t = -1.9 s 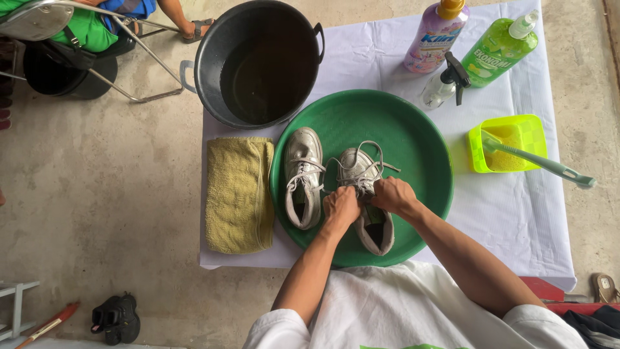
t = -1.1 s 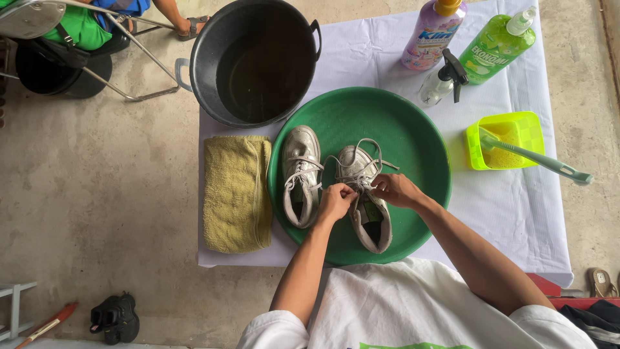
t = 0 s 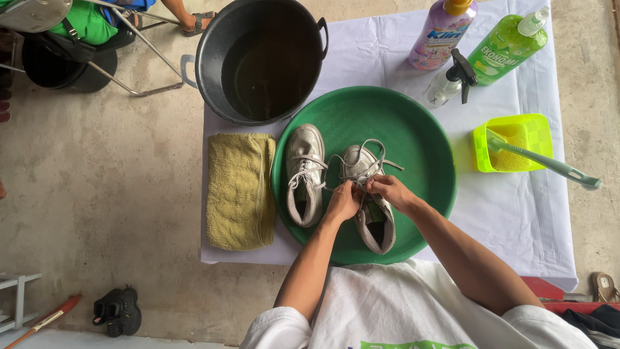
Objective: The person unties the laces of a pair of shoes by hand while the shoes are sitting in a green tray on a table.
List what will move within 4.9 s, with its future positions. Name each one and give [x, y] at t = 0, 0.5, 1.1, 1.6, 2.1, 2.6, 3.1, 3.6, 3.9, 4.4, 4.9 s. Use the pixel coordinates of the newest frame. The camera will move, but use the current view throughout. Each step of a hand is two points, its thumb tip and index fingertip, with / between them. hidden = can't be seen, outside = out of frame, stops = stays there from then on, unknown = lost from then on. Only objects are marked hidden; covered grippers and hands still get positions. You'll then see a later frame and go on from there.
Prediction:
white shoelace: [364, 174] [364, 174] [366, 174] [368, 175] [378, 173] [399, 168] [394, 180] [381, 176] [375, 178] stops
right hand: [367, 186]/[364, 188] [369, 192]/[368, 191] [377, 188]/[376, 191] [381, 189]/[379, 190] [400, 163]/[398, 170] [454, 125]/[443, 127] [423, 147]/[418, 150] [391, 178]/[399, 169] [376, 200]/[383, 189] stops

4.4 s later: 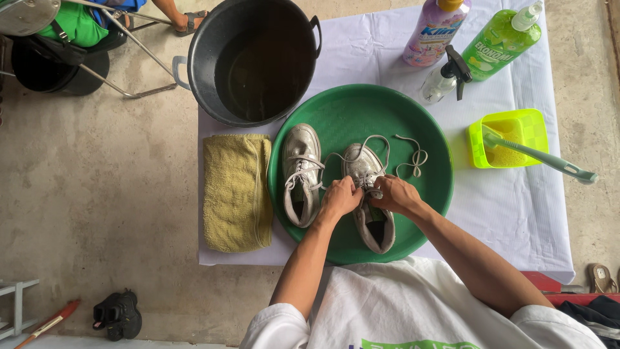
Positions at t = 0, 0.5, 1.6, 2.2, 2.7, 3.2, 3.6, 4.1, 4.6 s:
left hand: [360, 189]/[351, 190] [359, 188]/[354, 189] [357, 180]/[349, 183] [349, 181]/[343, 183] [354, 193]/[356, 191] [342, 181]/[340, 179] [354, 195]/[355, 192] [333, 181]/[333, 184] [351, 192]/[353, 194]

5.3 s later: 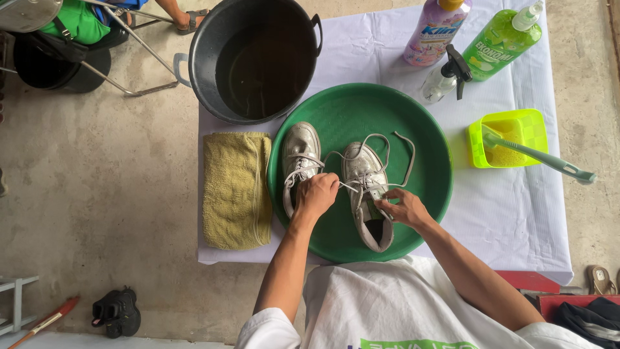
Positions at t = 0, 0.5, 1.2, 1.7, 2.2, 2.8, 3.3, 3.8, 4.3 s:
white shoelace: [361, 181] [361, 180] [357, 181] [357, 181] [348, 184] [358, 180] [355, 182] [353, 182] [357, 178]
left hand: [338, 181]/[336, 180] [350, 191]/[350, 195] [340, 183]/[336, 177] [340, 189]/[342, 192] [319, 171]/[316, 173] [354, 193]/[351, 188] [339, 182]/[335, 183] [337, 178]/[327, 158] [350, 190]/[348, 189]

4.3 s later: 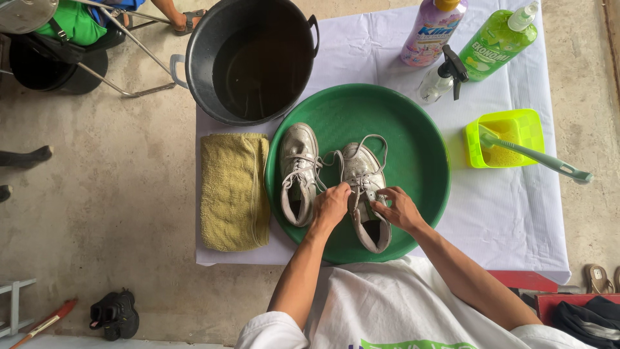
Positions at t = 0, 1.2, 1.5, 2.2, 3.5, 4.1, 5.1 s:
left hand: [349, 190]/[348, 189] [356, 190]/[349, 180] [363, 193]/[351, 182] [364, 194]/[354, 185] [361, 195]/[372, 190] stops
right hand: [372, 204]/[379, 192] [367, 188]/[366, 184] [374, 184]/[374, 184] [372, 188]/[374, 186] [371, 177]/[366, 178] [372, 181]/[373, 178] [369, 173]/[372, 172]

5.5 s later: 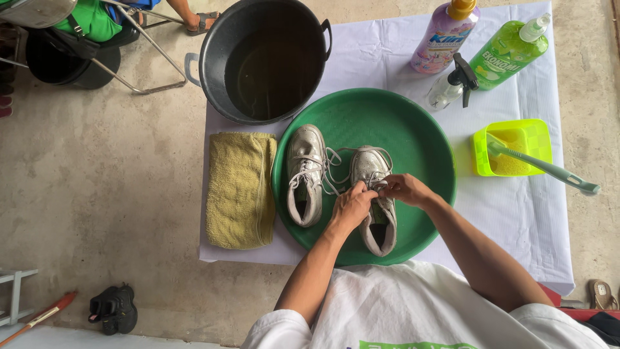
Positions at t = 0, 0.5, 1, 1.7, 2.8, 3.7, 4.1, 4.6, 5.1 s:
right hand: [380, 196]/[382, 190] [384, 171]/[387, 170] [382, 192]/[382, 187] [383, 188]/[382, 185] [391, 169]/[387, 173] [386, 177]/[386, 179] [392, 163]/[392, 162] [379, 190]/[382, 187] [391, 171]/[391, 173]

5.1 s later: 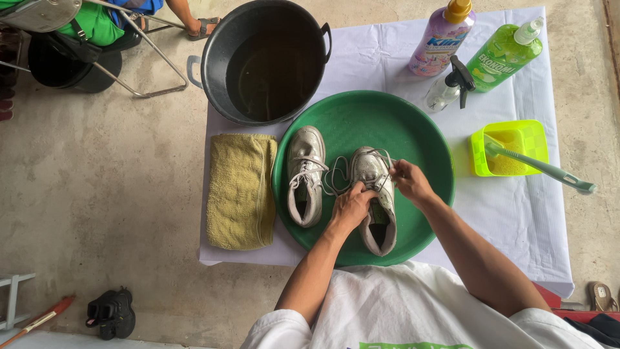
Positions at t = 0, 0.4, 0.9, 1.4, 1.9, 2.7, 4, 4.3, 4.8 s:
white shoelace: [374, 174] [391, 170] [379, 176] [378, 178] [378, 178] [378, 180] stops
left hand: [367, 200]/[376, 194] [366, 199]/[373, 196] [369, 199]/[361, 188] [368, 203]/[356, 183] [360, 201]/[358, 187] [367, 190]/[362, 190] [369, 191]/[365, 184] [375, 187]/[366, 186] [367, 192]/[363, 192]
right hand: [390, 172]/[390, 174] [416, 126]/[415, 127] [416, 179]/[421, 170] [375, 205]/[389, 185] [388, 202]/[389, 191] [382, 205]/[386, 195] [383, 206]/[388, 196] [383, 204]/[390, 195] [391, 190]/[389, 187]

